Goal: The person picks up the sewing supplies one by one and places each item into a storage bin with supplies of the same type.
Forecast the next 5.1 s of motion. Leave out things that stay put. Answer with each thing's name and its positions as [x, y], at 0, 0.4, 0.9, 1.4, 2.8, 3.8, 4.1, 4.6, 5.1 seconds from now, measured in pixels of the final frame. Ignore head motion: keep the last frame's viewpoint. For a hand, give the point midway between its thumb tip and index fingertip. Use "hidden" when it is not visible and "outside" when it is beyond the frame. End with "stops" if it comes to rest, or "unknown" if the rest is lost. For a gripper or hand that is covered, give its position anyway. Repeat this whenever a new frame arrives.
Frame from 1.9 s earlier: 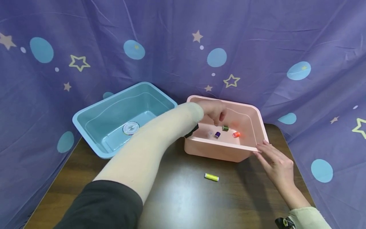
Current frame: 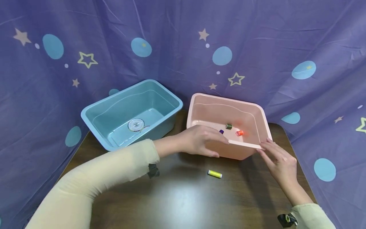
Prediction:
yellow thread spool: [215, 174] [215, 174] [215, 174] [215, 174] [220, 173] [231, 147] [235, 135] [237, 120] [233, 114]
left hand: [219, 151] [215, 164] [211, 170] [210, 172] [213, 172] [221, 145] [226, 134] [230, 120] [226, 113]

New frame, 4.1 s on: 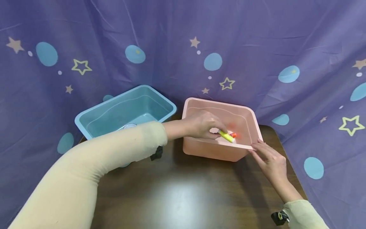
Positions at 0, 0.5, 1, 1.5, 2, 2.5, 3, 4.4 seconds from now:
yellow thread spool: [227, 136] [228, 122] [225, 116] [222, 119] [223, 117] [226, 117] [226, 120] [204, 130]
left hand: [219, 135] [222, 122] [218, 116] [215, 118] [216, 116] [219, 116] [219, 118] [214, 118]

